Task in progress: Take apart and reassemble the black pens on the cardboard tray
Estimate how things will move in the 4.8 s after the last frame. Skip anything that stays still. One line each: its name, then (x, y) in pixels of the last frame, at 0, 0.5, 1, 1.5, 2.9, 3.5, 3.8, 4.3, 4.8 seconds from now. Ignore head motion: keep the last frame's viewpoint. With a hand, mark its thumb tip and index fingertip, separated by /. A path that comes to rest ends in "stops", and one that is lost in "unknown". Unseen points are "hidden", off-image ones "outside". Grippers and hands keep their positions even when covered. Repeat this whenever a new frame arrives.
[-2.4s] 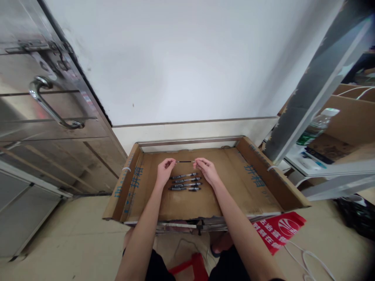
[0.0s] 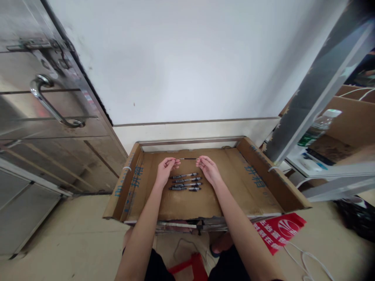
black pen grip section: hidden hidden hidden (171, 167) (171, 158) (172, 159) (176, 162) (173, 159) (172, 159)
right hand: (203, 160)/(201, 158) (201, 160)/(199, 159) (199, 162)/(196, 160) (202, 160)/(200, 158) (203, 159)/(201, 158) (202, 160)/(199, 158) (196, 164)/(193, 162) (208, 157)/(206, 157) (200, 164)/(201, 165)

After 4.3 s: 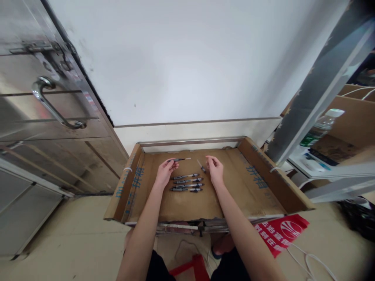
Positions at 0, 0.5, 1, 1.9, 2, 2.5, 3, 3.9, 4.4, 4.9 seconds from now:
black pen with clear barrel: (202, 166) (202, 165) (203, 162) (199, 159) (196, 160) (188, 162) stops
right hand: (209, 158)/(207, 157) (201, 165)/(202, 166) (202, 161)/(201, 161) (204, 161)/(204, 158) (203, 161)/(203, 158) (199, 164)/(197, 161) (200, 162)/(195, 161) stops

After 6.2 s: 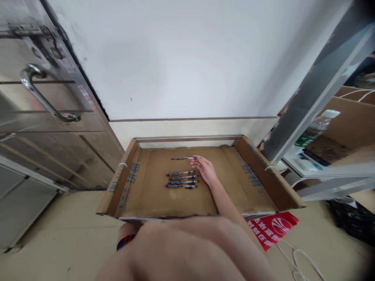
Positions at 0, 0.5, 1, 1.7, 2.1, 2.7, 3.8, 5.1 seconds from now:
black pen with clear barrel: (183, 158) (183, 159) (183, 160) (185, 158) (184, 158) (185, 158) (183, 166) hidden
black pen: (180, 173) (180, 173) (180, 173) (180, 173) (180, 173) (180, 173) (180, 173) (182, 164)
black pen: (183, 177) (183, 177) (183, 177) (183, 177) (183, 177) (183, 177) (183, 177) (183, 166)
black pen: (183, 182) (183, 182) (183, 182) (183, 182) (183, 182) (183, 182) (183, 182) (183, 169)
black pen: (182, 187) (182, 187) (182, 187) (182, 187) (182, 187) (182, 187) (182, 187) (182, 170)
right hand: (198, 158)/(194, 157) (198, 159)/(194, 157) (198, 159)/(194, 158) (198, 159)/(195, 157) (201, 157)/(194, 156) (199, 157)/(195, 156) (193, 165)/(189, 164) (185, 172)/(185, 160)

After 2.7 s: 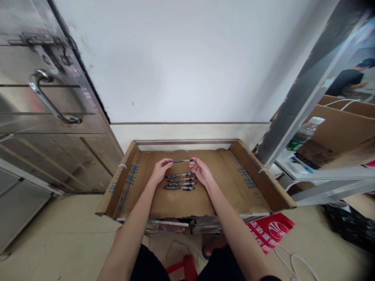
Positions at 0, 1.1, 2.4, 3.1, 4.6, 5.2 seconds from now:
black pen with clear barrel: (183, 161) (181, 168) hidden hidden hidden hidden
black pen: (179, 175) (179, 175) (180, 166) (181, 160) stops
black pen: (181, 180) (181, 180) (181, 169) (181, 162) stops
black pen: (181, 183) (181, 183) (181, 171) (181, 164) stops
black pen: (180, 188) (180, 188) (180, 172) (181, 167) stops
left hand: (172, 163)/(172, 161) (171, 167)/(172, 167) (175, 172)/(178, 160) (179, 168)/(179, 160) (172, 167)/(172, 167) (178, 166)/(178, 165)
right hand: (197, 160)/(192, 159) (191, 168)/(187, 166) (183, 174)/(183, 162) (185, 169)/(184, 158) (187, 168)/(187, 168) (189, 164)/(189, 165)

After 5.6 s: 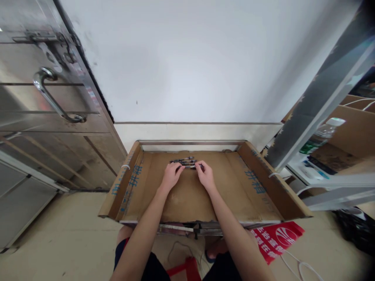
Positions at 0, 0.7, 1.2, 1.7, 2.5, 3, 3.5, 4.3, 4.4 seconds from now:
right hand: (196, 164)/(196, 167) (195, 165)/(193, 166) (195, 165)/(192, 165) (191, 170)/(190, 170) (192, 171)/(188, 169) stops

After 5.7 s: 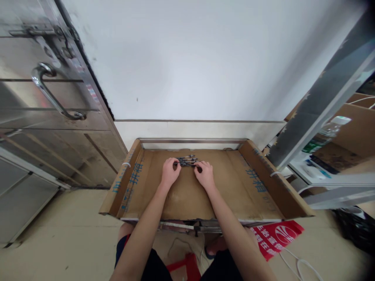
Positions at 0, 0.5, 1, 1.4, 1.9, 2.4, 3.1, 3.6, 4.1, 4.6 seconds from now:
black pen: (187, 165) (188, 165) (188, 164) (189, 165) (196, 166) (193, 165) (188, 165) stops
left hand: (178, 164)/(180, 163) (181, 169)/(182, 168) (180, 166)/(180, 163) (183, 166)/(184, 165) (184, 165)/(185, 167) (187, 172)/(187, 171) (181, 165)/(183, 162) (179, 162)/(181, 160) stops
right hand: (196, 167)/(193, 165) (198, 166)/(195, 164) (197, 167)/(193, 165) (195, 167)/(190, 166) (204, 162)/(203, 158) (201, 162)/(199, 160) (194, 167)/(190, 165) (194, 167)/(190, 165) (195, 165)/(192, 162) (200, 160)/(197, 159)

